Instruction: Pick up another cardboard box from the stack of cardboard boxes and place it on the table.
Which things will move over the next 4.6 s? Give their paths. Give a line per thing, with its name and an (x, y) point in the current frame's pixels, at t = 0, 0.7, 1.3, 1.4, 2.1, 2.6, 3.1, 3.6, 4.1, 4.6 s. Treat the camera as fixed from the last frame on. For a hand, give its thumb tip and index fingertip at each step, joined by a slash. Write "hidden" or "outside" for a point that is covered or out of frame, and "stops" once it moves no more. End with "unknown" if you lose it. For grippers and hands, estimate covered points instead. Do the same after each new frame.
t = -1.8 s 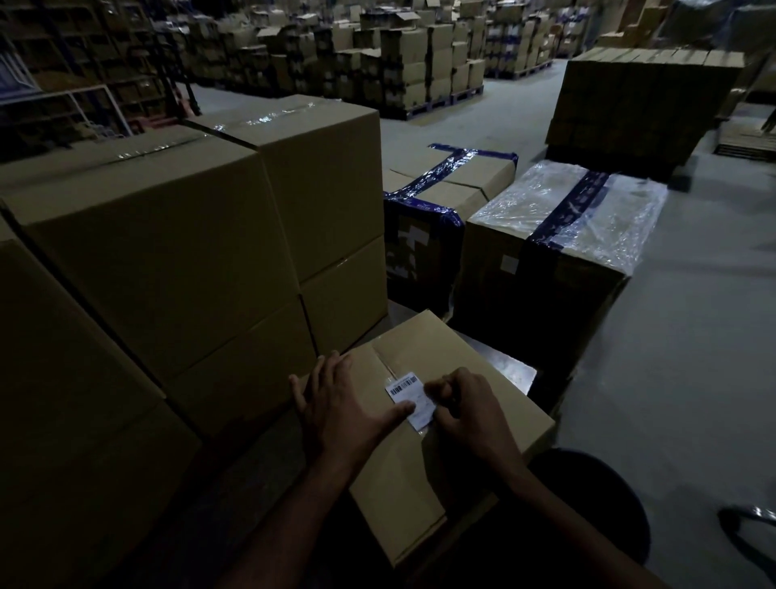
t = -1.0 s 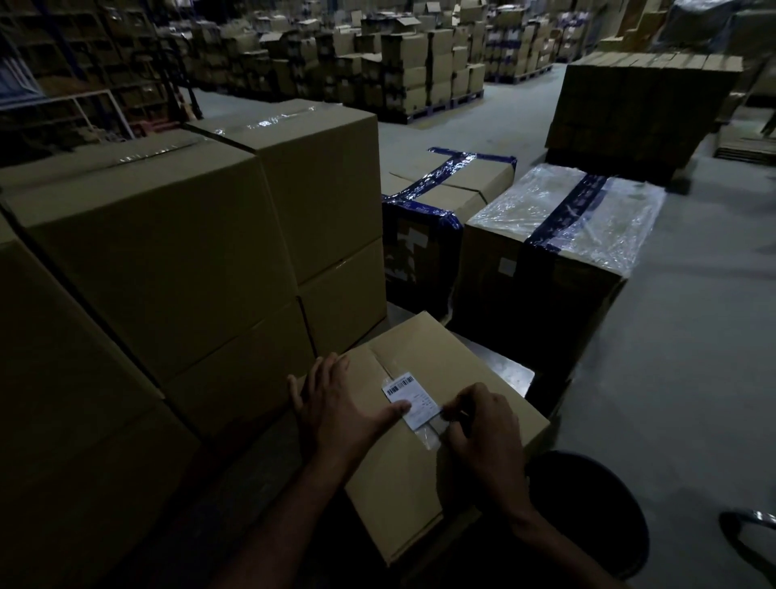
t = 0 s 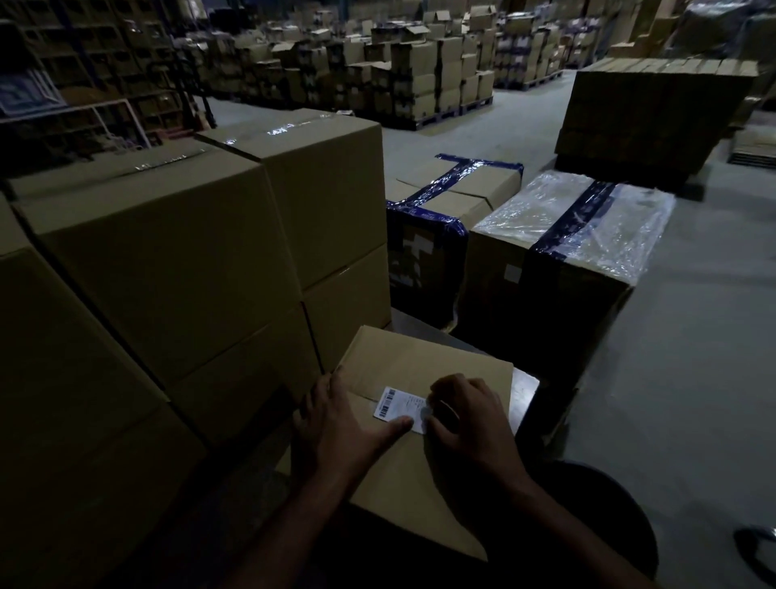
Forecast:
right hand: (425, 417)/(431, 397) (430, 418)/(439, 399) (437, 441)/(445, 420) (435, 438)/(444, 418) (421, 411)/(425, 381) (427, 414)/(430, 393) (420, 411)/(430, 384) (415, 408)/(421, 388) (419, 406)/(428, 388) (423, 405)/(430, 384)

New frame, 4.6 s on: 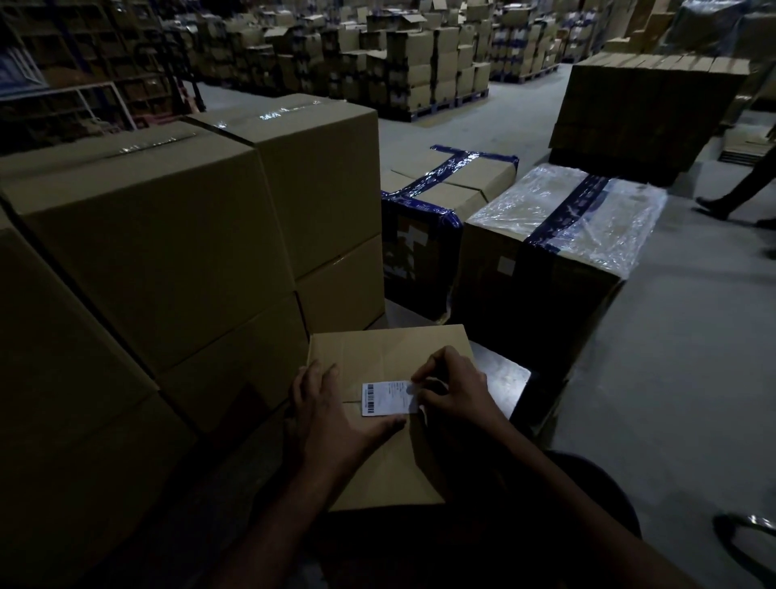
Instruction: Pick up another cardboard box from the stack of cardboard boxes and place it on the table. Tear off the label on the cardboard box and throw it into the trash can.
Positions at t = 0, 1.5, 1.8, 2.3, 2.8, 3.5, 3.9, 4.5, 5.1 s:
brown cardboard box: (390, 420) (396, 422) (395, 422) (381, 409) (348, 422) (348, 422) (348, 422) (360, 429) (339, 471)
white barcode label: (389, 398) (393, 392) (399, 381) (464, 385) (604, 435) (627, 491) hidden hidden hidden
left hand: (403, 413)/(332, 360) (404, 411)/(333, 360) (404, 411)/(337, 362) (393, 398)/(356, 365) (630, 470)/(604, 429) (635, 476)/(603, 436) (613, 411)/(574, 379) (474, 438)/(436, 416) (374, 565)/(278, 536)
right hand: (417, 394)/(424, 373) (400, 386)/(411, 359) (406, 377)/(414, 379) (473, 385)/(466, 389) (616, 443)/(605, 444) (637, 486)/(646, 501) (582, 429)/(580, 427) (434, 355)/(428, 337) (442, 493)/(425, 418)

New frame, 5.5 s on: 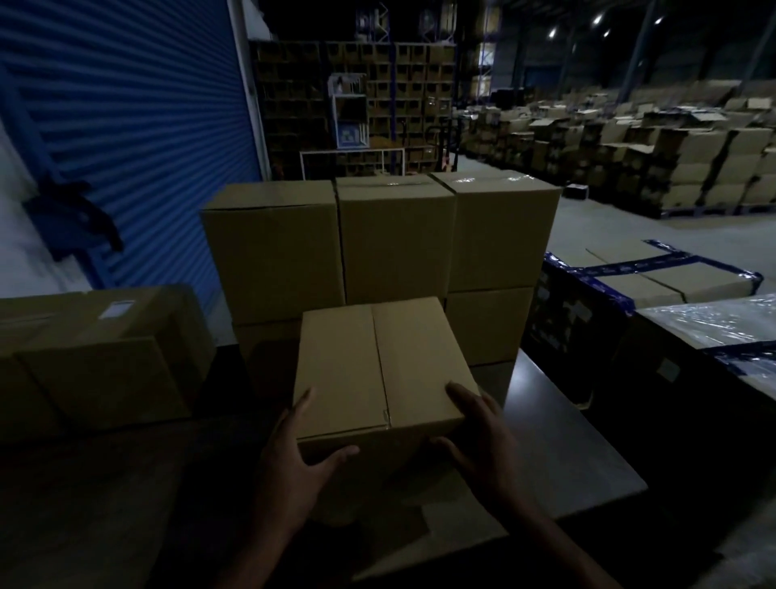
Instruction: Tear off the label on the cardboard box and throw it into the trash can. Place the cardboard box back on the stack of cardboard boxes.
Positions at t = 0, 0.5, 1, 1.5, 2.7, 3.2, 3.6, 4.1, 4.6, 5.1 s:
brown cardboard box: (378, 395) (282, 270) (239, 139) (268, 115) (283, 148) (289, 133) stops
brown cardboard box with barcode label: (119, 352) (119, 352) (119, 352) (119, 352) (119, 352) (119, 352) (119, 352) (139, 347) (141, 356) (144, 419)
left hand: (358, 453)/(314, 385) (200, 362)/(115, 281) (131, 137)/(39, 62) (192, 56)/outside (221, 165)/(167, 103) (120, 306)/(80, 265) (61, 342)/(23, 321) (67, 347)/(31, 329) (27, 355)/(13, 361) (25, 401)/(22, 424)
right hand: (435, 444)/(451, 384) (326, 340)/(353, 262) (261, 146)/(290, 77) (278, 69)/(322, 13) (254, 152)/(253, 118) (127, 280)/(124, 254) (67, 326)/(78, 310) (116, 341)/(128, 339) (114, 366)/(131, 354) (119, 401)/(151, 391)

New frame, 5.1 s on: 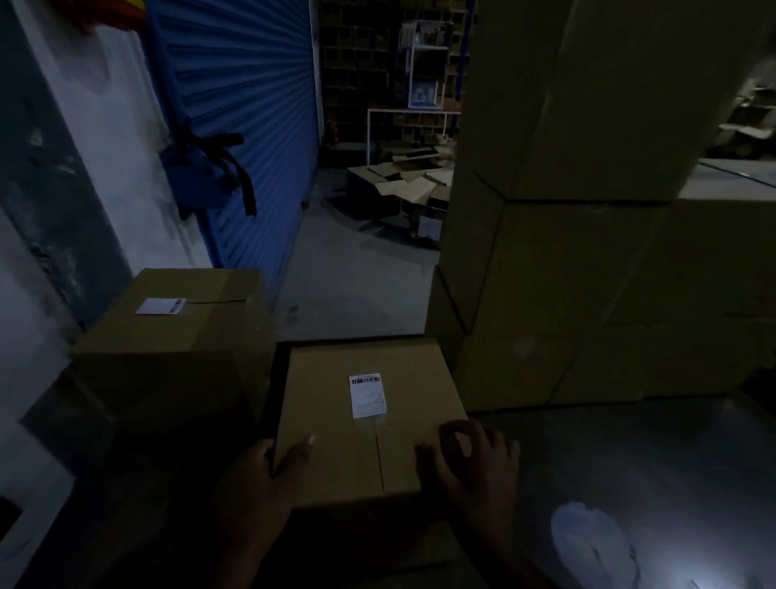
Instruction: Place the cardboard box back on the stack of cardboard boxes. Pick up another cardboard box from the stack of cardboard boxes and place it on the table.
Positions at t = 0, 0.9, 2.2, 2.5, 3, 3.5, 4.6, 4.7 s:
brown cardboard box with barcode label: (370, 437) (737, 540) outside outside stops
left hand: (310, 433)/(298, 456) (725, 551)/(659, 502) outside outside outside stops
right hand: (424, 446)/(441, 429) outside outside outside outside outside outside outside

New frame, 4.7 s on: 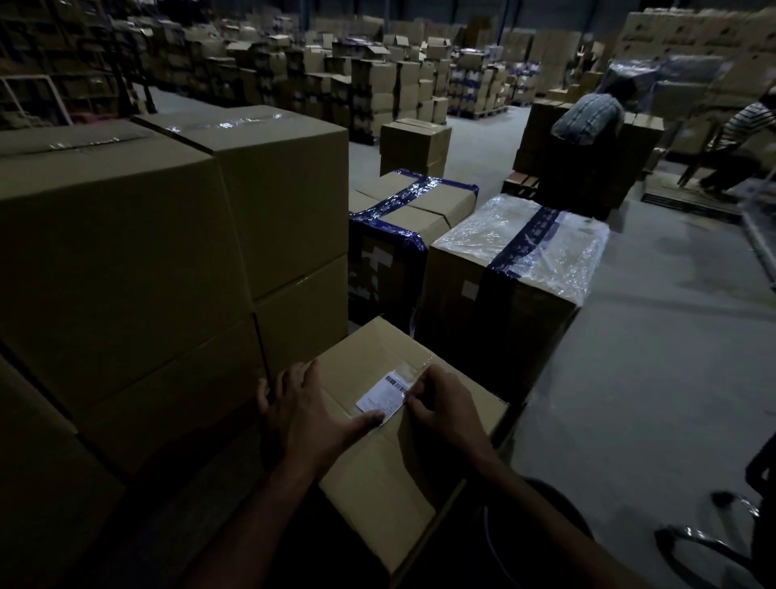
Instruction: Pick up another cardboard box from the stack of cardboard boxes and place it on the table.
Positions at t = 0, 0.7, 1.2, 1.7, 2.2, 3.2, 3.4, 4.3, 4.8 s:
brown cardboard box with barcode label: (395, 434) (396, 433) (395, 435) (371, 443) (370, 442) (378, 445) (381, 442) (390, 453) (392, 453)
left hand: (384, 410)/(316, 360) (383, 409)/(314, 361) (383, 407)/(315, 362) (329, 429)/(255, 389) (366, 431)/(281, 378) (383, 401)/(331, 319) (384, 408)/(344, 334) (370, 431)/(292, 372) (370, 430)/(293, 376)
right hand: (411, 397)/(415, 393) (402, 399)/(402, 384) (414, 409)/(418, 396) (397, 402)/(396, 393) (375, 406)/(382, 389) (379, 454)/(384, 442) (382, 447)/(383, 438) (367, 418)/(362, 407) (363, 426)/(366, 409)

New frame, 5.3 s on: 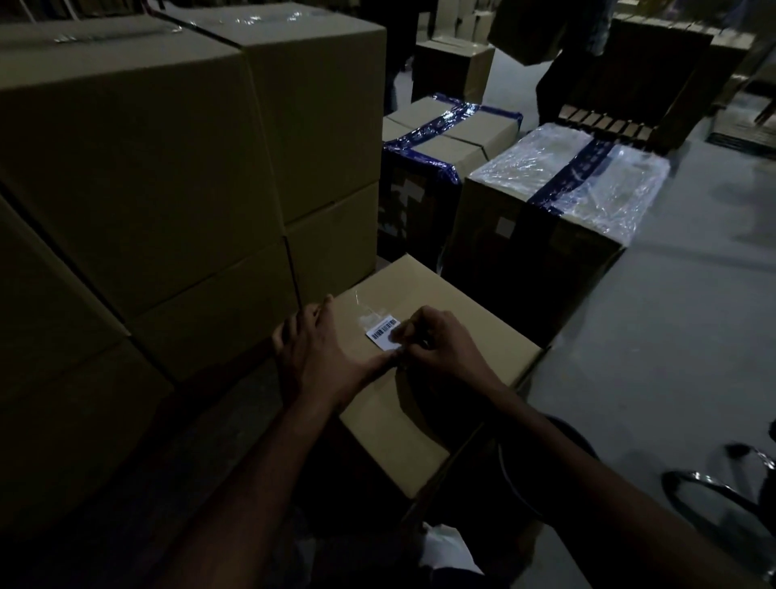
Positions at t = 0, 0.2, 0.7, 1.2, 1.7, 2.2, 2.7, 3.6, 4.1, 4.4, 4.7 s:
brown cardboard box with barcode label: (420, 372) (420, 372) (419, 370) (390, 373) stops
left hand: (402, 348)/(325, 295) (402, 347)/(324, 296) (400, 347)/(323, 295) (360, 357)/(280, 321) (376, 364)/(289, 316) stops
right hand: (400, 346)/(401, 333) (397, 345)/(402, 332) (419, 362)/(423, 341) (409, 350)/(409, 340) (393, 360)/(407, 341) (403, 357)/(410, 340) (409, 356)/(418, 339) (405, 353)/(410, 338) (395, 350)/(407, 334) (391, 348)/(406, 336) (399, 339)/(406, 328)

